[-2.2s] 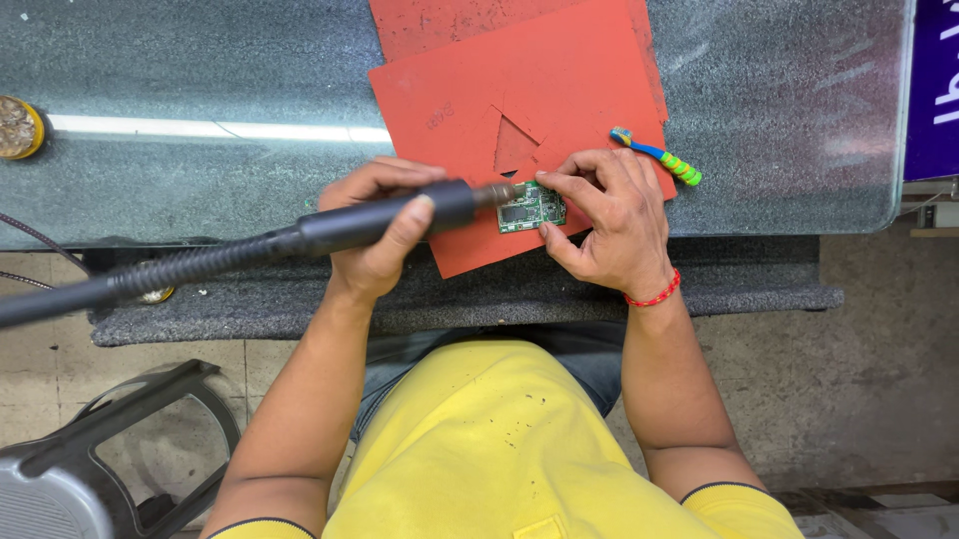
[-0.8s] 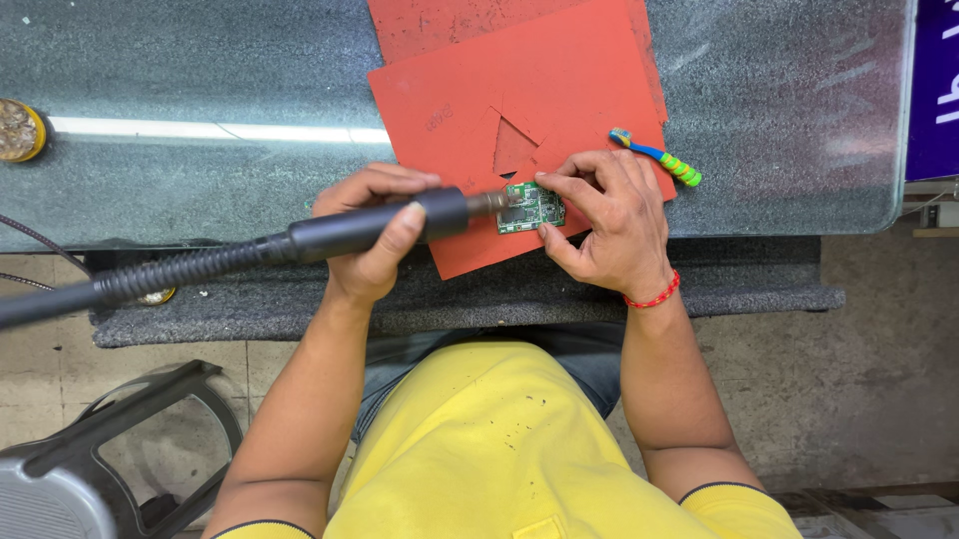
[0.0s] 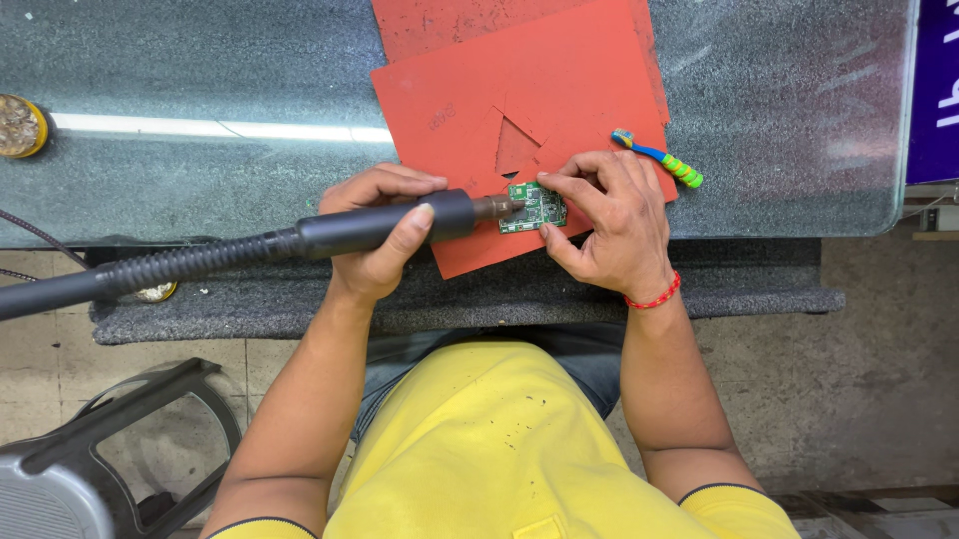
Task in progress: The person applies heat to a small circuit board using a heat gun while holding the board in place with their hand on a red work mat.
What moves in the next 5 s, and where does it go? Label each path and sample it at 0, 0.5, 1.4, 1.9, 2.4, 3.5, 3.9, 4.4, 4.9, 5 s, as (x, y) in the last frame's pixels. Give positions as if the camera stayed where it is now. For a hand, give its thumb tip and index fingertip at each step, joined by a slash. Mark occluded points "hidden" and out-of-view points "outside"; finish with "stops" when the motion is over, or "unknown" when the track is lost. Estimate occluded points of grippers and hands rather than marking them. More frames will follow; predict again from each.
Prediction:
black hot air gun: (388, 226) (392, 220) (390, 227) (371, 243) (358, 268) (375, 267) (377, 271) (385, 273) (370, 264) (370, 275)
small green circuit board: (532, 207) (524, 205) (523, 213) (515, 222) (518, 225) (517, 237) (517, 237) (519, 236) (521, 229) (523, 226)
left hand: (424, 207)/(424, 186) (430, 206)/(432, 185) (427, 213)/(430, 193) (399, 232)/(402, 203) (371, 249)/(354, 213) (408, 262)/(400, 235) (414, 264)/(400, 237) (410, 256)/(398, 237) (399, 256)/(395, 226) (395, 262)/(395, 229)
right hand: (543, 228)/(546, 180) (539, 226)/(556, 162) (541, 233)/(545, 179) (536, 239)/(543, 193) (563, 248)/(573, 214) (560, 264)/(572, 229) (558, 261)/(571, 228) (559, 262)/(569, 227) (558, 256)/(573, 220) (559, 254)/(572, 218)

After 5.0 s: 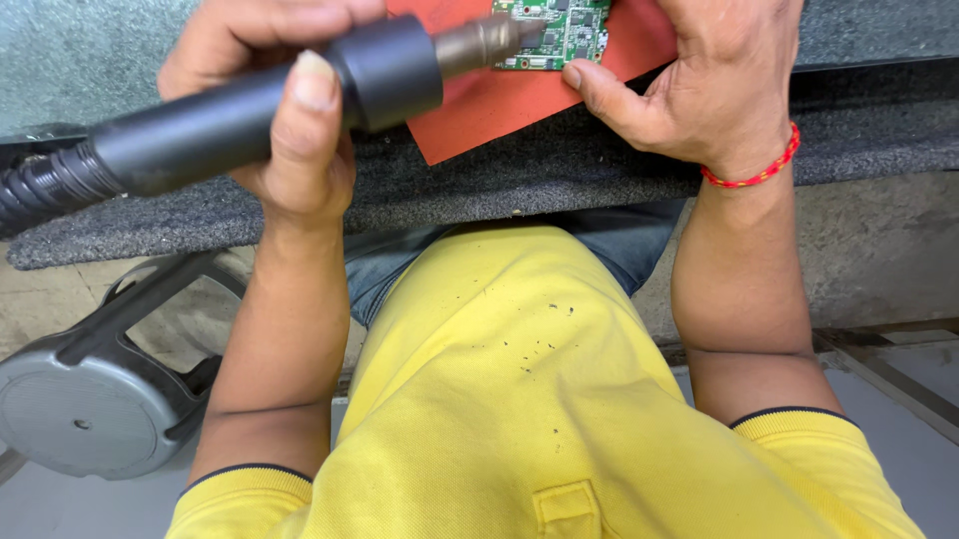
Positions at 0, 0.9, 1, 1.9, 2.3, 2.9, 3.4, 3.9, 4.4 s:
black hot air gun: (277, 114) (284, 109) (273, 92) (284, 77) (322, 99) (301, 95) (295, 76) (289, 66) (297, 87)
small green circuit board: (551, 28) (567, 30) (569, 25) (574, 12) (574, 15) (582, 29) (585, 36) (580, 32) (573, 29)
left hand: (310, 82)/(316, 24) (341, 75)/(352, 25) (329, 60)/(340, 9) (345, 49)/outside (377, 66)/(380, 24) (350, 51)/(356, 5) (339, 37)/(356, 6) (344, 31)/outside (350, 54)/(361, 6)
right hand: (607, 77)/(637, 5) (560, 91)/(632, 4) (564, 84)/(632, 1) (571, 70)/outside (571, 72)/outside (559, 90)/outside (600, 108)/outside (590, 105)/outside (571, 108)/outside

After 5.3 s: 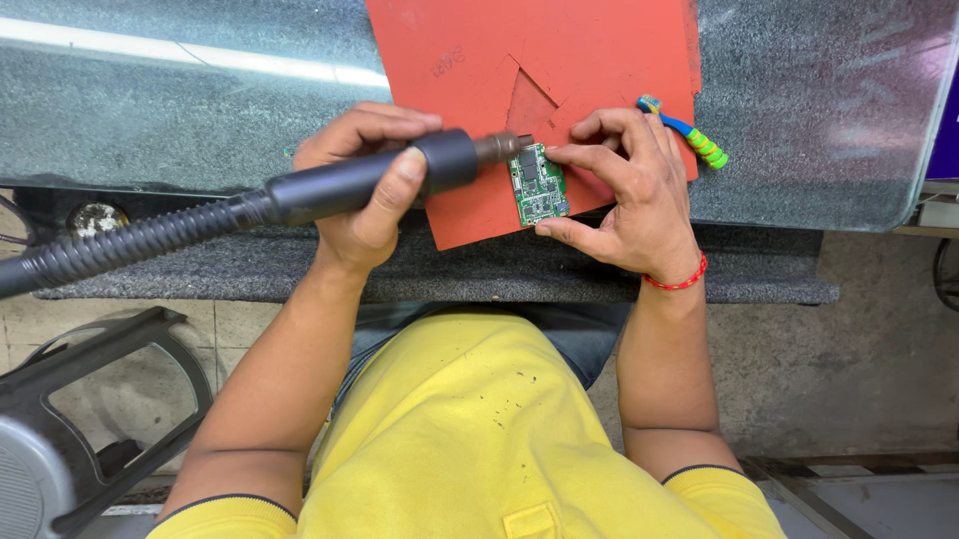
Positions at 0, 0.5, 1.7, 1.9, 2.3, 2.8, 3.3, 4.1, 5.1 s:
left hand: (418, 160)/(420, 134) (428, 172)/(430, 145) (423, 173)/(429, 151) (421, 166)/(427, 144) (424, 173)/(428, 151) (428, 171)/(429, 150) (412, 155)/(416, 134) (429, 173)/(432, 150) (408, 160)/(413, 139)

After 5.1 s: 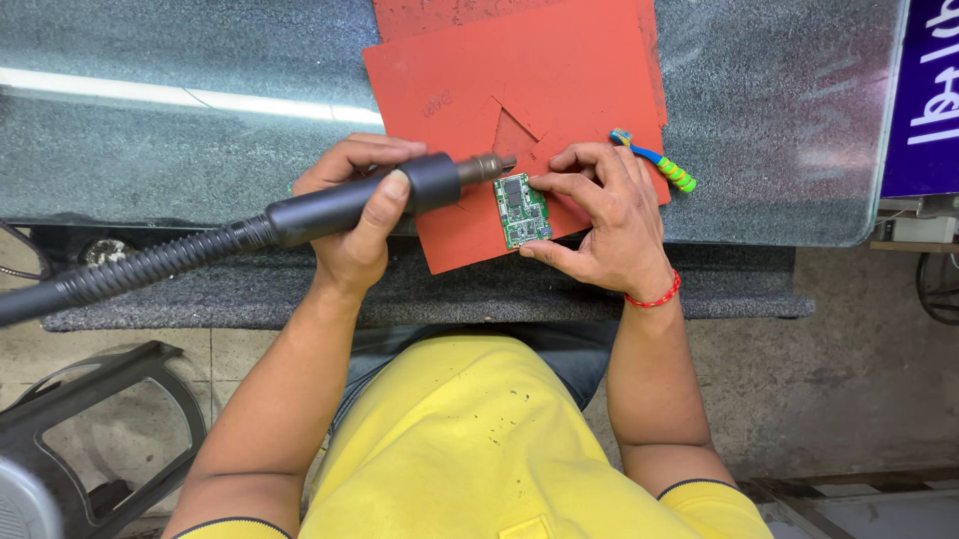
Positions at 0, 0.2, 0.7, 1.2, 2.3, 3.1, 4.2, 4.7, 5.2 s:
black hot air gun: (366, 201) (384, 217) (368, 198) (370, 208) (378, 205) (365, 194) (378, 214) (382, 213) (363, 195)
left hand: (406, 184)/(409, 165) (421, 202)/(425, 180) (407, 186)/(413, 166) (407, 192)/(412, 171) (414, 194)/(417, 174) (406, 180)/(411, 167) (416, 200)/(421, 177) (423, 211)/(428, 187) (401, 179)/(407, 162)

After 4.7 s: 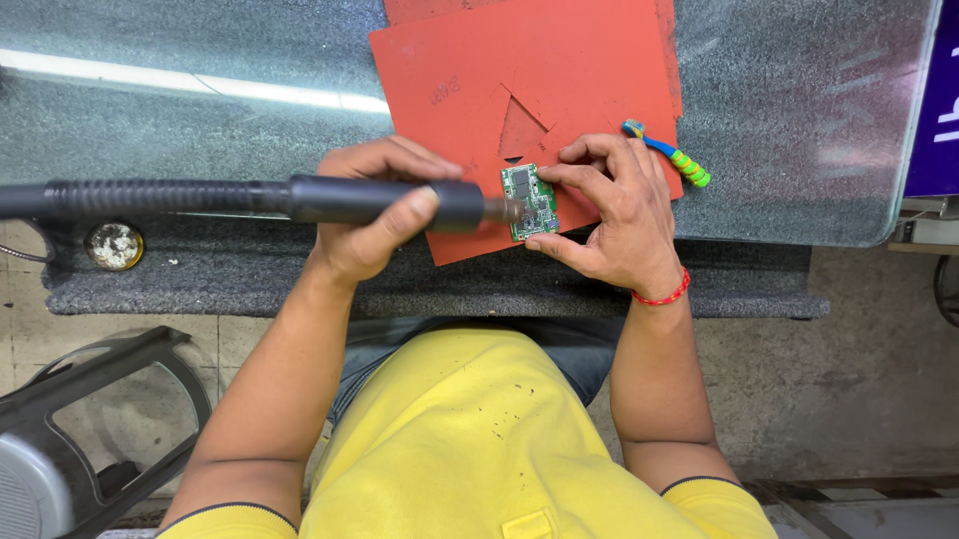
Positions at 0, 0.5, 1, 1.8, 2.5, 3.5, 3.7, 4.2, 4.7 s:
black hot air gun: (388, 202) (369, 184) (381, 203) (367, 183) (365, 178) (368, 179) (385, 197) (371, 178) (383, 198)
left hand: (429, 200)/(435, 177) (408, 167)/(414, 151) (418, 190)/(426, 170) (407, 169)/(415, 152) (405, 159)/(410, 144) (406, 159)/(410, 144) (424, 178)/(428, 162) (411, 162)/(416, 146) (422, 184)/(429, 165)

